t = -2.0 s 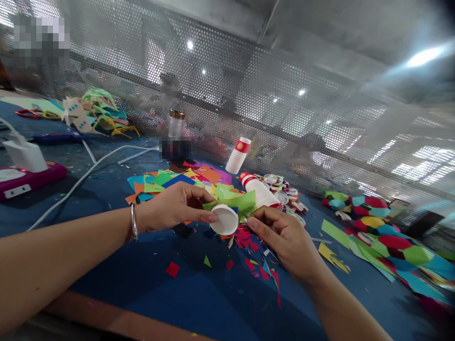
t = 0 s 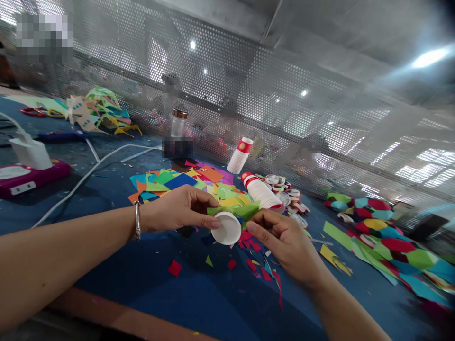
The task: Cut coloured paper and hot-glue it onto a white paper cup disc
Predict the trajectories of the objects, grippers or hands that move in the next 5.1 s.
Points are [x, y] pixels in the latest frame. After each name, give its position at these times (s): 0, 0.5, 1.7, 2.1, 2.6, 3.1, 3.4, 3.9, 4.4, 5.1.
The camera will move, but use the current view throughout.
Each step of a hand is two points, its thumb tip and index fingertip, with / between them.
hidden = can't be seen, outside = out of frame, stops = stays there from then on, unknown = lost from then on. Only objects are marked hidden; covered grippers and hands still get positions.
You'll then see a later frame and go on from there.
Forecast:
light green paper sheet: [239, 213] [238, 215] [237, 214] [236, 215] [235, 213] [233, 216] [231, 219] [225, 227] [225, 229] [223, 233]
left hand: [224, 228]/[222, 222] [224, 229]/[224, 221] [224, 228]/[225, 220] [224, 227]/[226, 219] [224, 226]/[225, 218] [227, 230]/[217, 227] [223, 240]/[216, 227] [224, 226]/[214, 223] [225, 226]/[211, 222] [224, 223]/[214, 223]

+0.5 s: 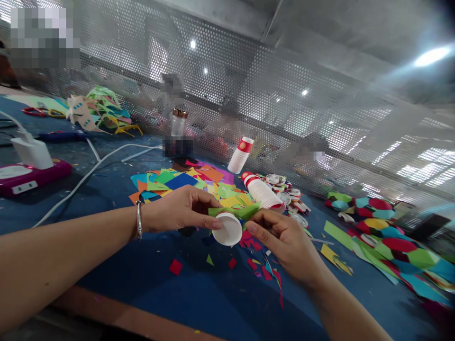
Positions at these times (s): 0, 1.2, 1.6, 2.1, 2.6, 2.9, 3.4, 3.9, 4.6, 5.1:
light green paper sheet: [239, 214] [238, 214] [237, 214] [235, 213] [234, 216] [232, 218] [226, 226] [226, 229] [224, 232] [222, 233]
left hand: [224, 228]/[225, 221] [225, 227]/[226, 220] [224, 226]/[226, 218] [224, 226]/[226, 218] [227, 230]/[218, 227] [223, 239]/[216, 226] [224, 226]/[215, 222] [225, 226]/[212, 222] [224, 222]/[215, 222] [226, 221]/[221, 220]

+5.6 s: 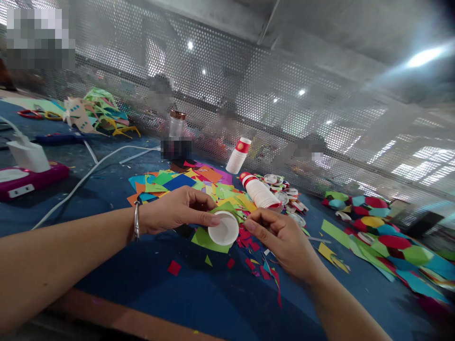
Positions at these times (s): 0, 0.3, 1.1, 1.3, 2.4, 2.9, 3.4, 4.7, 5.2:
left hand: [223, 222]/[215, 222] [224, 224]/[216, 224] [224, 221]/[220, 219] [225, 220]/[220, 219] [220, 226]/[216, 216] [222, 226]/[211, 221] [223, 226]/[209, 221] [219, 233]/[211, 228] [220, 227]/[214, 227]

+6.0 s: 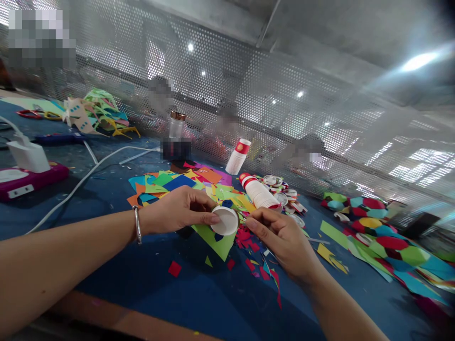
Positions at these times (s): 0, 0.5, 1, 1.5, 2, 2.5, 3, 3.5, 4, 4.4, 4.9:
light green paper sheet: [220, 239] [219, 241] [221, 241] [223, 241] [223, 241] [229, 242] [226, 241] [222, 243] [214, 242] [219, 244] [211, 245]
left hand: [222, 223]/[222, 221] [223, 226]/[219, 224] [222, 223]/[222, 219] [220, 221]/[225, 217] [220, 220]/[225, 210] [216, 218]/[231, 208] [219, 221]/[233, 196] [219, 218]/[226, 201] [220, 217]/[231, 189] [218, 219]/[232, 187] [218, 214]/[224, 185]

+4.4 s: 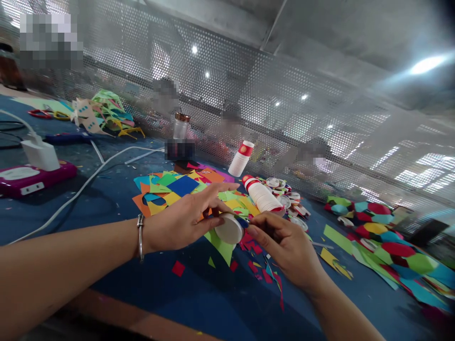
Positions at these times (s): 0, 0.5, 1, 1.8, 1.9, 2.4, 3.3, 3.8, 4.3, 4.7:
white paper cup disc with green backing: [229, 228] [228, 220] [225, 219] [227, 228] [227, 227] [229, 229] [218, 204] [219, 204] [220, 205] [226, 203]
black thread snips: [245, 221] [251, 216] [250, 215] [241, 221] [241, 222] [244, 221] [234, 237] [223, 262] [227, 275] [227, 275]
left hand: [222, 221]/[236, 189] [223, 216]/[229, 187] [224, 213]/[224, 193] [225, 223]/[232, 194] [226, 223]/[231, 198] [227, 225]/[233, 196] [222, 207]/[217, 197] [224, 205]/[217, 196] [222, 212]/[219, 199] [232, 213]/[226, 200]
right hand: [246, 227]/[249, 236] [253, 216]/[253, 225] [251, 214]/[250, 221] [242, 228]/[241, 231] [241, 228]/[241, 232] [246, 225]/[246, 232] [233, 240]/[238, 246] [220, 270]/[224, 263] [226, 245]/[228, 250] [229, 225]/[232, 239]

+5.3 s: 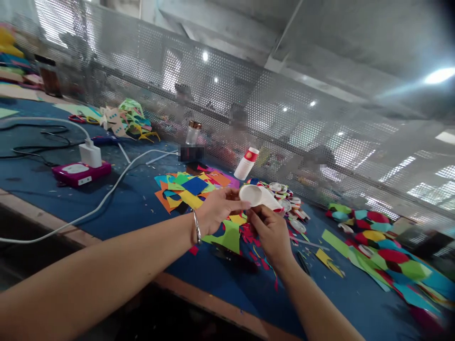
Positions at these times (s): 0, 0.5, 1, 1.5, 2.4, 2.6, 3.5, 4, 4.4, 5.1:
white paper cup disc with green backing: [250, 195] [240, 186] [243, 187] [245, 189] [239, 189] [247, 200] [230, 184] [227, 178] [217, 163] [218, 170]
light green paper sheet: [226, 235] [226, 235] [226, 235] [226, 235] [226, 235] [226, 235] [220, 232] [222, 231] [228, 199] [228, 199]
left hand: [256, 207]/[246, 196] [241, 192]/[235, 189] [243, 191]/[236, 189] [245, 193]/[243, 192] [236, 196]/[245, 198] [244, 205]/[251, 210] [230, 185]/[222, 184] [223, 181]/[220, 179] [214, 166]/[214, 164] [216, 170]/[214, 171]
right hand: [247, 209]/[248, 219] [252, 206]/[256, 195] [248, 210]/[252, 195] [247, 212]/[253, 194] [250, 206]/[249, 200] [252, 204]/[248, 202] [228, 233]/[231, 235] [235, 229]/[237, 228] [289, 217]/[289, 212] [275, 235]/[271, 232]

